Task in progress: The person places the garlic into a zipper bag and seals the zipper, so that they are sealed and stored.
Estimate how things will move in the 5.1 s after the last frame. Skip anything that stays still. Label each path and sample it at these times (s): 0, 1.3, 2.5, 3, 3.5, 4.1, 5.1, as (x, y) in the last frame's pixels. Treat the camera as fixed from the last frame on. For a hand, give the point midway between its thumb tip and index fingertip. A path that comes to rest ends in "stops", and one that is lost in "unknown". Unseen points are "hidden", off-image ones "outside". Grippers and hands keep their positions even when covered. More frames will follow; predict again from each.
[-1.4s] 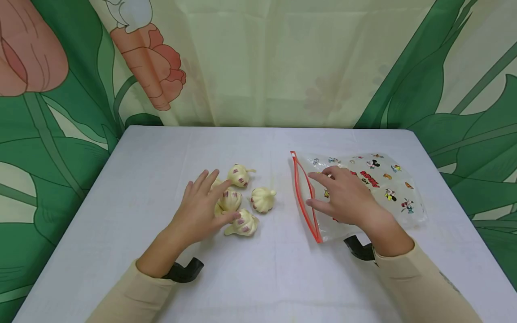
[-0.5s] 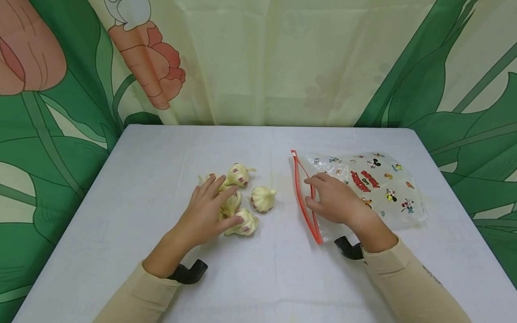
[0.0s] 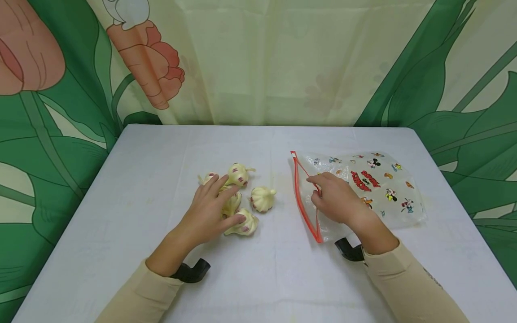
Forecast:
white garlic bulb with purple marks: (262, 199) (262, 199) (262, 199) (265, 198) (267, 194) (279, 190) (304, 192)
left hand: (244, 203) (260, 197) (271, 194) (271, 196) (270, 191) (274, 190) (295, 195)
right hand: (314, 188) (321, 185) stops

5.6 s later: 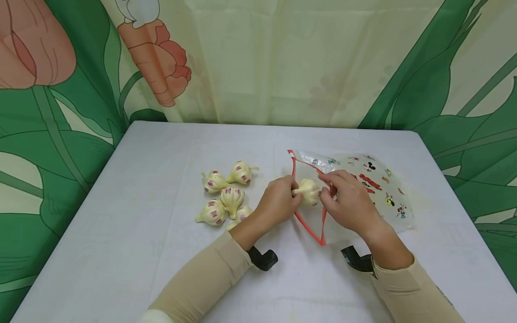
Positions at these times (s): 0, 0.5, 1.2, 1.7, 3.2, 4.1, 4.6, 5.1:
white garlic bulb with purple marks: (243, 216) (243, 216) (243, 216) (243, 216) (243, 216) (248, 222) (249, 227) (252, 225)
left hand: (301, 194) (299, 193) (310, 194) (308, 191) (245, 210) (255, 223) stops

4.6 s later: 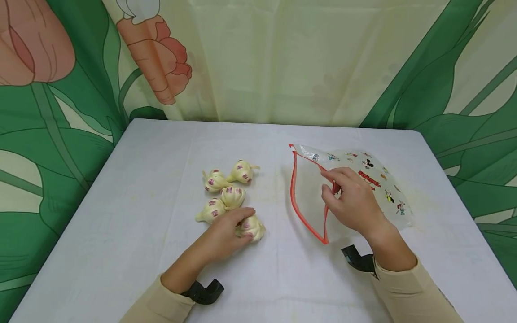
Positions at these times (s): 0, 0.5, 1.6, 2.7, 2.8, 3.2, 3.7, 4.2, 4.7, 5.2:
white garlic bulb with purple marks: (252, 229) (255, 228) (285, 189) hidden hidden hidden hidden hidden hidden hidden
left hand: (255, 225) (258, 225) (282, 189) (291, 193) (291, 193) (286, 191) (269, 192) (244, 186) (237, 189) (236, 190)

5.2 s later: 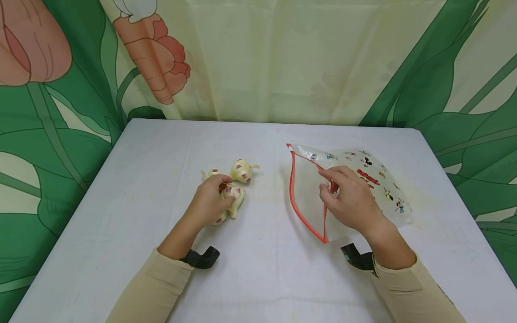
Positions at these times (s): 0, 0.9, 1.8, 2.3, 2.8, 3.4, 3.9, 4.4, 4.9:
white garlic bulb with purple marks: (234, 196) (238, 195) (241, 192) (249, 186) (262, 188) (276, 190) (288, 188) (296, 186) (317, 198)
left hand: (235, 190) (239, 195) (244, 189) (249, 187) (262, 188) (277, 187) (286, 186) (292, 187) (293, 190)

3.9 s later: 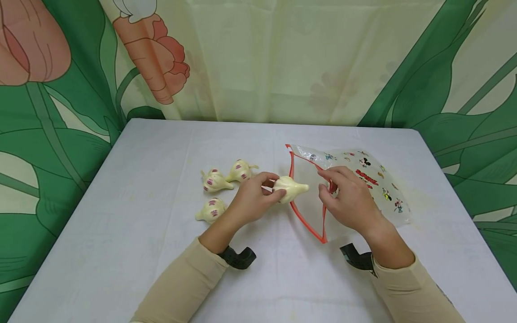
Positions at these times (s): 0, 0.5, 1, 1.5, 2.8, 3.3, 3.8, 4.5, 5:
white garlic bulb with purple marks: (288, 188) (295, 186) (316, 197) stops
white garlic bulb with purple marks: (212, 210) (212, 210) (212, 210) (212, 210) (212, 210) (212, 210) (212, 210) (221, 210) (228, 206)
left hand: (285, 186) (291, 187) (292, 190) (292, 191) (266, 190) (239, 196) (223, 205) (220, 214) (222, 210)

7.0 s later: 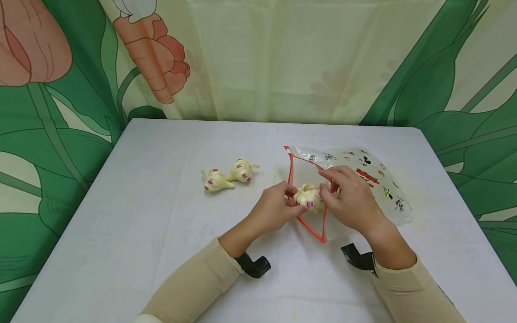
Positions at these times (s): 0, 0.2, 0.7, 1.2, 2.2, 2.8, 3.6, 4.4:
white garlic bulb with purple marks: (308, 196) (310, 194) (313, 186) (316, 187) (327, 185) stops
left hand: (306, 202) (309, 199) (312, 191) (314, 195) (318, 193) (296, 190) (251, 171) (251, 166)

